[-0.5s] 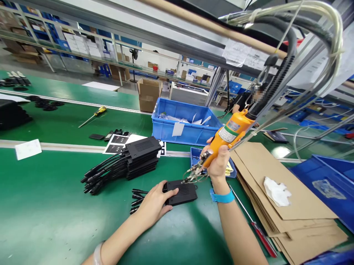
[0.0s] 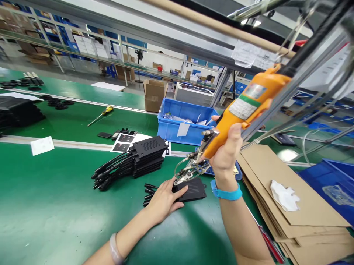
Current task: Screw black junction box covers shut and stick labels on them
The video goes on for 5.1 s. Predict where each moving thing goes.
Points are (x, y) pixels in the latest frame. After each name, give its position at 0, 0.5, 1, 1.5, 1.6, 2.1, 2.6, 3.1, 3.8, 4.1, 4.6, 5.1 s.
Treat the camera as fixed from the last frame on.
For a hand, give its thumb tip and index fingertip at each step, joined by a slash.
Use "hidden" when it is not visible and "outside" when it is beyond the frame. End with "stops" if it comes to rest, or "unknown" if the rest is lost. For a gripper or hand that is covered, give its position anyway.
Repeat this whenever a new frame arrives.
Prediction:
orange electric screwdriver: (239, 114) (215, 129) (211, 133) (250, 121) (238, 129) (221, 146) (235, 153) (274, 138) (241, 148) (242, 151) (269, 142) (231, 142)
black junction box with cables: (189, 190) (189, 190) (189, 190) (189, 190) (189, 190) (189, 190) (189, 190) (150, 144) stops
left hand: (181, 204)/(187, 187) (181, 203)/(188, 188) (181, 202)/(188, 189) (182, 201)/(184, 185) (181, 200)/(183, 185) (182, 199)/(184, 186) (178, 199)/(181, 183) (148, 155)/(140, 131) (178, 201)/(184, 189) (178, 201)/(183, 189) (175, 203)/(181, 191) (174, 204)/(181, 192)
right hand: (239, 124)/(214, 118) (209, 138)/(196, 139) (206, 143)/(194, 144) (248, 134)/(221, 126) (236, 140)/(214, 133) (194, 158)/(199, 154) (208, 161)/(210, 158) (241, 154)/(239, 143) (231, 155)/(223, 151) (231, 158)/(223, 155) (261, 154)/(238, 142) (230, 146)/(215, 142)

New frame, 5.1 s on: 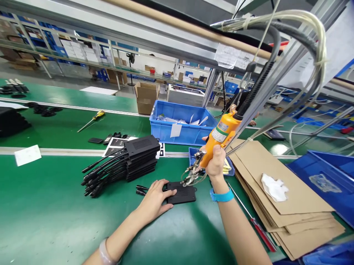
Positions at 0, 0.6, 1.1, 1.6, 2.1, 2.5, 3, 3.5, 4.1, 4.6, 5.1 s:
orange electric screwdriver: (218, 139) (218, 142) (216, 125) (202, 138) (202, 143) (232, 123) (209, 146) (225, 136) (214, 137) (207, 150) (225, 131)
left hand: (169, 205)/(176, 192) (169, 206)/(176, 192) (175, 206)/(183, 191) (176, 206)/(184, 191) (177, 206)/(183, 191) (177, 204)/(178, 187) (177, 204)/(177, 187) (177, 204)/(179, 193) (176, 202)/(176, 181) unknown
right hand: (217, 144)/(204, 140) (217, 149)/(203, 147) (211, 133)/(198, 127) (195, 144)/(187, 145) (197, 150)/(188, 148) (225, 136)/(207, 127) (201, 156)/(191, 153) (216, 147)/(199, 141) (207, 146)/(194, 139) (197, 160)/(190, 156) (212, 150)/(198, 142)

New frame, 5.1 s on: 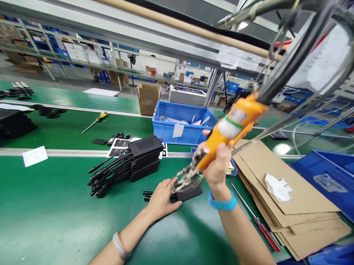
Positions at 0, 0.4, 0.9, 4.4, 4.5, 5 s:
orange electric screwdriver: (228, 131) (203, 110) (193, 112) stops
black junction box with cables: (186, 190) (187, 189) (186, 186) (185, 208) (186, 207) (175, 207)
long red-handled screwdriver: (256, 218) (256, 218) (256, 218) (241, 212) (236, 201) (206, 187)
left hand: (178, 201)/(180, 181) (177, 200)/(176, 177) (177, 198)/(177, 176) (174, 204)/(175, 200) (174, 204)/(177, 198) outside/(199, 223)
right hand: (217, 150)/(202, 142) (198, 136)/(199, 127) (181, 221)/(180, 224) (240, 231)/(232, 223) (225, 216)/(220, 211) (180, 184)/(185, 206)

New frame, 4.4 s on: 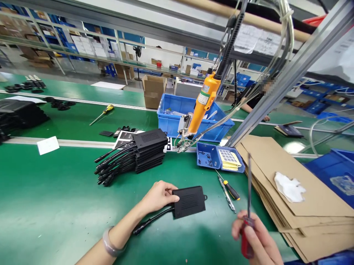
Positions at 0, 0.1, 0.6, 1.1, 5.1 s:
black junction box with cables: (189, 202) (190, 202) (179, 201) (179, 201) (176, 180)
long red-handled screwdriver: (248, 210) (245, 198) (241, 183) (190, 176) hidden
left hand: (177, 198)/(178, 193) (178, 198)/(180, 192) (198, 259)/(202, 217) (197, 258)/(203, 215) (167, 186)/(169, 184)
right hand: (245, 228)/(237, 220) (230, 213)/(225, 208) (184, 178)/(189, 200) (171, 179)/(180, 196) unknown

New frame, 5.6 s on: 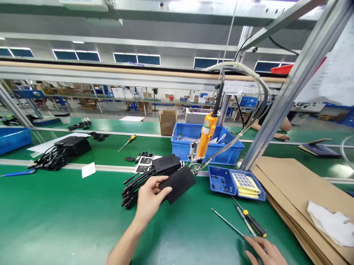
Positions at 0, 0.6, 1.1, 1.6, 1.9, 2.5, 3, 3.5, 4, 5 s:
black junction box with cables: (178, 184) (166, 160) (167, 163) hidden hidden hidden hidden hidden hidden hidden
batch of black junction boxes: (163, 172) (163, 172) (160, 179) (167, 218) (190, 250) (187, 242) (187, 242) (193, 243) (192, 227) (191, 232)
left hand: (170, 187)/(167, 177) (162, 158)/(158, 165) (162, 163)/(160, 169) (158, 219)/(155, 187) outside/(180, 215) outside/(171, 215) outside/(169, 214) outside/(195, 217) unknown

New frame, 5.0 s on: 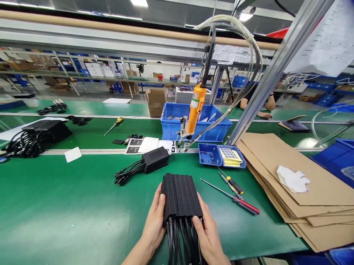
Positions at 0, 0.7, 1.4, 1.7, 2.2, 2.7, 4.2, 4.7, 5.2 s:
batch of black junction boxes: (180, 196) (155, 208) (164, 207) (167, 207) (173, 207) (174, 207) (168, 204) stops
white cloth: (293, 179) (293, 179) (293, 179) (293, 179) (293, 179) (293, 179) (280, 175) (223, 193) (192, 217)
left hand: (163, 191)/(168, 185) (131, 201)/(133, 190) (143, 244)/(155, 186) (147, 243)/(155, 186) (157, 233)/(170, 183) (133, 246)/(140, 192) unknown
right hand: (195, 218)/(196, 195) (172, 240)/(171, 186) (189, 231)/(182, 183) (181, 232)/(176, 183) (193, 230)/(182, 186) (189, 233)/(186, 191) (279, 172)/(274, 169) (206, 197)/(210, 182) (207, 215)/(196, 212)

